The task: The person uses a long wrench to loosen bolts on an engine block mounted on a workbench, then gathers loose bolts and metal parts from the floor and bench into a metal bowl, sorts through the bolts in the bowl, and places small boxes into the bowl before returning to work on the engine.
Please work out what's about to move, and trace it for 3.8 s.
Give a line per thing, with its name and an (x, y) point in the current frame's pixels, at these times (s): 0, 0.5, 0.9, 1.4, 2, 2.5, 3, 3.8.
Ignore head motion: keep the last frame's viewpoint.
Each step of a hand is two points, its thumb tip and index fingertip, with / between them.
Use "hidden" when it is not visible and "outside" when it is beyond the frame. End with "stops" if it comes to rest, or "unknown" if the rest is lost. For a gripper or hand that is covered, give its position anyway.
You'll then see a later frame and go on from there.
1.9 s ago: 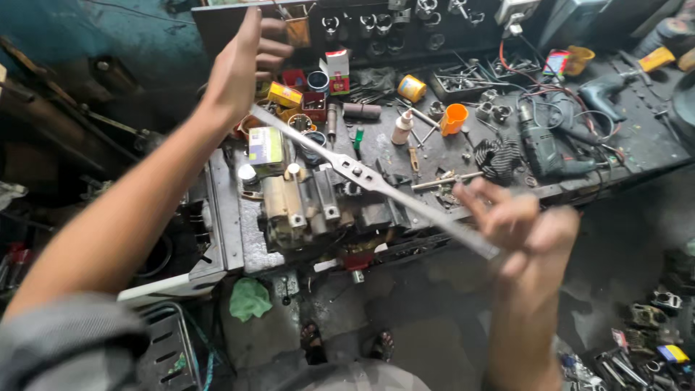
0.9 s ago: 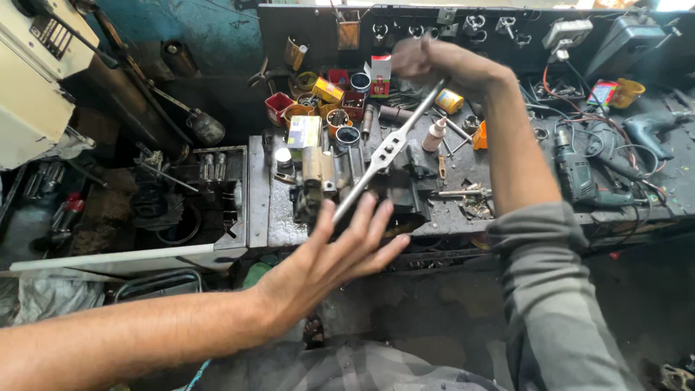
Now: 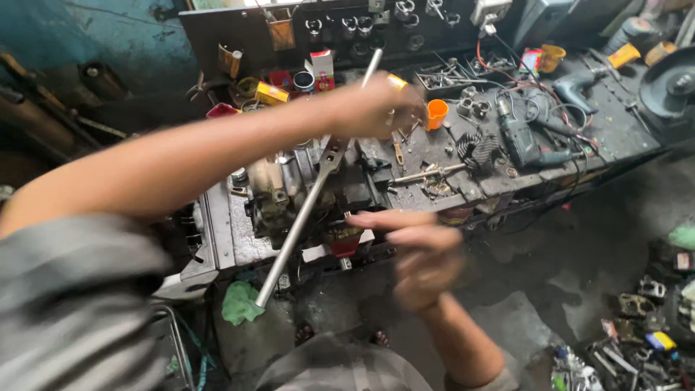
left hand: (417, 121)/(430, 123) (307, 276)/(357, 229) (253, 56)/(260, 44) (446, 92)/(454, 90) (294, 225)/(336, 190) (430, 7)/(443, 16) (296, 305)/(347, 251) outside
right hand: (420, 263)/(402, 237) (342, 26)/(325, 35) (483, 184)/(481, 176) (315, 268)/(321, 236) (369, 54)/(344, 63) (250, 345)/(235, 267) (420, 61)/(426, 53) (317, 311)/(324, 286)

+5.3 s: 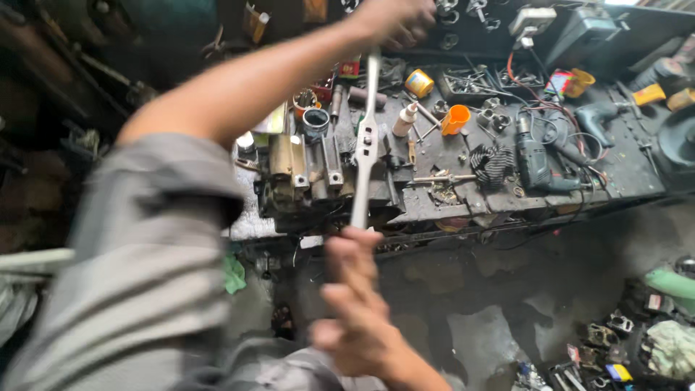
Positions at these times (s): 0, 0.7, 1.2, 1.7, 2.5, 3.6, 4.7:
long silver tap wrench: (367, 141) (366, 135) (364, 134) (379, 134) (365, 127) (369, 135) (362, 138)
left hand: (438, 16)/(445, 20) (363, 282)/(401, 250) (226, 63)/(190, 4) unknown
right hand: (315, 311)/(329, 280) (391, 15)/outside (495, 121)/(503, 108) (353, 302)/(363, 217) (349, 64)/(320, 49) (321, 285)/(289, 263) (345, 69)/(308, 60)

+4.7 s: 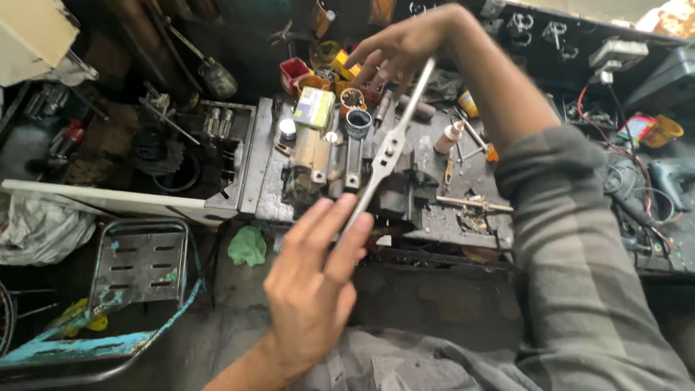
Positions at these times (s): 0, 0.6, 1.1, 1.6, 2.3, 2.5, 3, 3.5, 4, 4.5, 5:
long silver tap wrench: (389, 152) (391, 150) (391, 148) (390, 149) (387, 154) (390, 153) (392, 154) (396, 162) (396, 163) (395, 170) (397, 176)
left hand: (338, 243)/(356, 206) outside/(491, 2) (402, 329)/(382, 290) (344, 207)/(333, 160) (483, 99)/(487, 108) (363, 350)/(346, 326) (349, 229)/(360, 201) outside/(507, 5) (373, 303)/(405, 242) (354, 252)/(355, 202) (531, 6)/(494, 14)
right hand: (389, 81)/(356, 66) (314, 331)/(300, 329) (445, 21)/(448, 10) (404, 105)/(371, 97) (428, 206)/(453, 219) (483, 48)/(496, 23) (400, 65)/(367, 32) (358, 330)/(368, 326) (509, 117)/(517, 120) (417, 94)/(379, 68) (338, 306)/(347, 289)

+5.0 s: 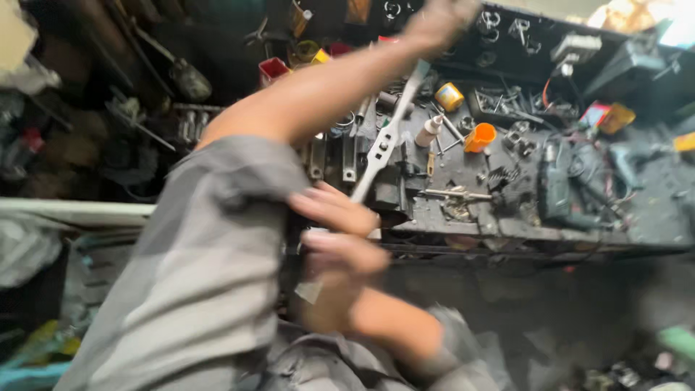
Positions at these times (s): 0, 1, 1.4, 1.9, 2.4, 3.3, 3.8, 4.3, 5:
long silver tap wrench: (382, 147) (393, 149) (401, 146) (399, 148) (392, 153) (392, 143) (390, 133) (404, 149) (405, 152)
left hand: outside (365, 209)/(353, 157) outside/(464, 16) (413, 255)/(378, 256) (378, 242)/(384, 209) (424, 58)/(380, 76) (389, 289)/(386, 268) (246, 290)/(240, 284) (273, 272)/(275, 266)
right hand: (332, 257)/(340, 241) (417, 82)/(385, 61) (428, 286)/(405, 284) (499, 129)/(530, 127) (400, 103)/(366, 94) (407, 278)/(406, 270) (357, 14)/(363, 27) (367, 326)/(360, 326) (189, 178)/(183, 152)

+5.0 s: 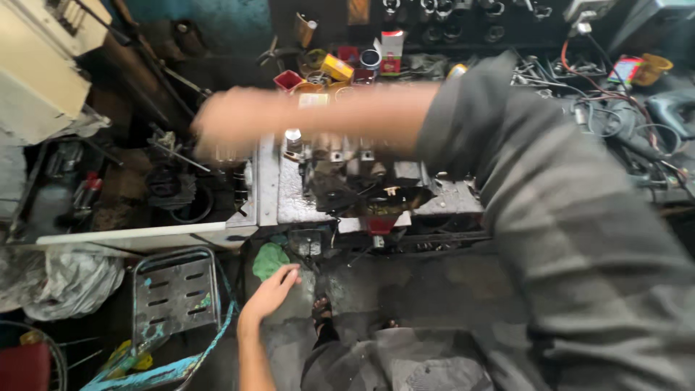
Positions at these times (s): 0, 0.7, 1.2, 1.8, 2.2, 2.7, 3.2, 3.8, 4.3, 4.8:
long silver tap wrench: (396, 122) (401, 127) (412, 129) (403, 124) (418, 125) (401, 121) (389, 120) (404, 122) (398, 112) (398, 117)
left hand: (296, 270)/(299, 265) (315, 308)/(308, 309) (275, 315)/(270, 320) (297, 320)/(299, 328) (275, 290)/(276, 293) (289, 297)/(293, 301) (291, 307)/(294, 309) (299, 305)/(301, 309) (304, 296)/(306, 300) (325, 260)/(325, 250)
right hand: (194, 174)/(188, 153) (341, 248)/(317, 226) (444, 43)/(439, 49) (450, 260)/(465, 251) (327, 106)/(350, 105) (359, 67)/(360, 74) (386, 127)/(403, 127) (404, 111)/(435, 121) (393, 140)/(403, 147) (524, 147)/(516, 121)

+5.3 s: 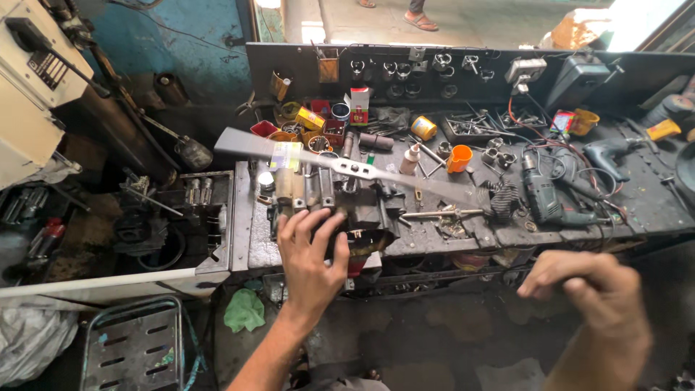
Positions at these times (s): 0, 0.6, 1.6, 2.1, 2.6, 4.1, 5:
long silver tap wrench: (355, 168) (342, 165) (473, 303) (508, 353) (564, 385) outside (600, 276)
left hand: (342, 238)/(339, 219) (349, 184)/(334, 164) (469, 312)/(470, 308) (475, 345)/(475, 339) (510, 306)/(502, 299) (494, 252)/(484, 249) (495, 350)/(487, 344)
right hand: (575, 286)/(548, 280) (464, 310)/(451, 312) (624, 352)/(573, 315) (501, 385)/(490, 386) outside outside (603, 286)/(598, 293)

